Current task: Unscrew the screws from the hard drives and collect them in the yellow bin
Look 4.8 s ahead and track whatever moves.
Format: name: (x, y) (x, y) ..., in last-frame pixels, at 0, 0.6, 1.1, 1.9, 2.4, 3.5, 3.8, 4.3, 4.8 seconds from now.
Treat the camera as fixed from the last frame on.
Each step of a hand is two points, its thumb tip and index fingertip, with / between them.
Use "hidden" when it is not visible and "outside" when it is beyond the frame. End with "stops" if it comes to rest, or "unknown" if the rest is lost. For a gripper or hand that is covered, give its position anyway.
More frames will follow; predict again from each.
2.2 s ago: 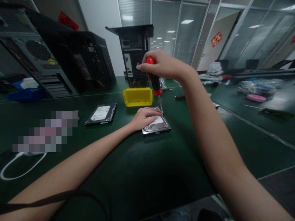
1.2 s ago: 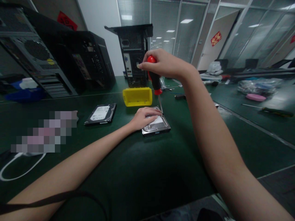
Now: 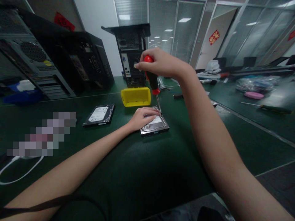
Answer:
red and black screwdriver: (153, 80) (157, 79) (156, 78) (157, 78) (160, 77) (164, 78) (165, 78) stops
left hand: (156, 117)/(161, 115) (156, 117)/(161, 115) (155, 116)/(161, 115) (155, 116)/(160, 115) (155, 117)/(160, 115) (141, 106)/(141, 103) (127, 103)/(127, 96) (127, 103)/(121, 97) (130, 105)/(130, 103)
right hand: (136, 68)/(142, 71) (146, 64)/(146, 68) (143, 67)/(149, 71) (146, 61)/(150, 70) (147, 66)/(151, 68) (151, 63)/(154, 70) (154, 65)/(156, 72) stops

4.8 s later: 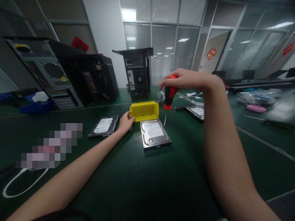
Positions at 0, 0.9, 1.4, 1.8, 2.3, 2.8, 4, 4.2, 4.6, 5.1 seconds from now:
left hand: (134, 117)/(134, 115) (136, 120)/(133, 112) (139, 128)/(139, 121) (137, 128)/(136, 124) (138, 124)/(135, 123) (139, 124)/(138, 122) (138, 121)/(137, 121) (138, 118)/(136, 119) (156, 123)/(155, 124) (160, 126)/(159, 127)
right hand: (159, 87)/(160, 89) (162, 89)/(162, 91) (161, 87)/(162, 91) (161, 89)/(161, 91) (162, 89)/(163, 92) (164, 88)/(164, 92) (161, 86)/(161, 91) (161, 86)/(162, 92) (163, 95)/(161, 87) (163, 95)/(162, 90)

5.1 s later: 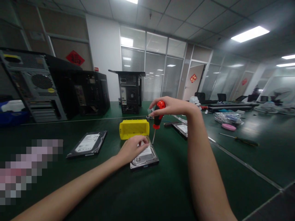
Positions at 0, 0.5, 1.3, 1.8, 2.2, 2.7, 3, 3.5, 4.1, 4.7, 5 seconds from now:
left hand: (149, 145)/(148, 145) (151, 153)/(153, 152) (156, 154)/(160, 153) (156, 158)/(160, 159) (159, 160)/(163, 161) (159, 160)/(162, 161) (160, 159)/(163, 160) (158, 159)/(163, 160) (159, 160)/(164, 161) (156, 165)/(163, 161) (157, 164)/(162, 160)

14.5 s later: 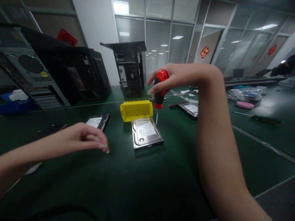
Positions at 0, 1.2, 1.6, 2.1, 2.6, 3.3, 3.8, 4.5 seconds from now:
left hand: (117, 143)/(118, 148) (162, 139)/(165, 138) (160, 140)/(164, 140) (162, 139)/(165, 139) (162, 139)/(164, 138) (163, 143)/(165, 140) stops
right hand: (150, 95)/(148, 89) (152, 90)/(151, 84) (148, 89)/(150, 84) (149, 90)/(150, 84) (150, 91)/(149, 85) (150, 92)/(148, 86) stops

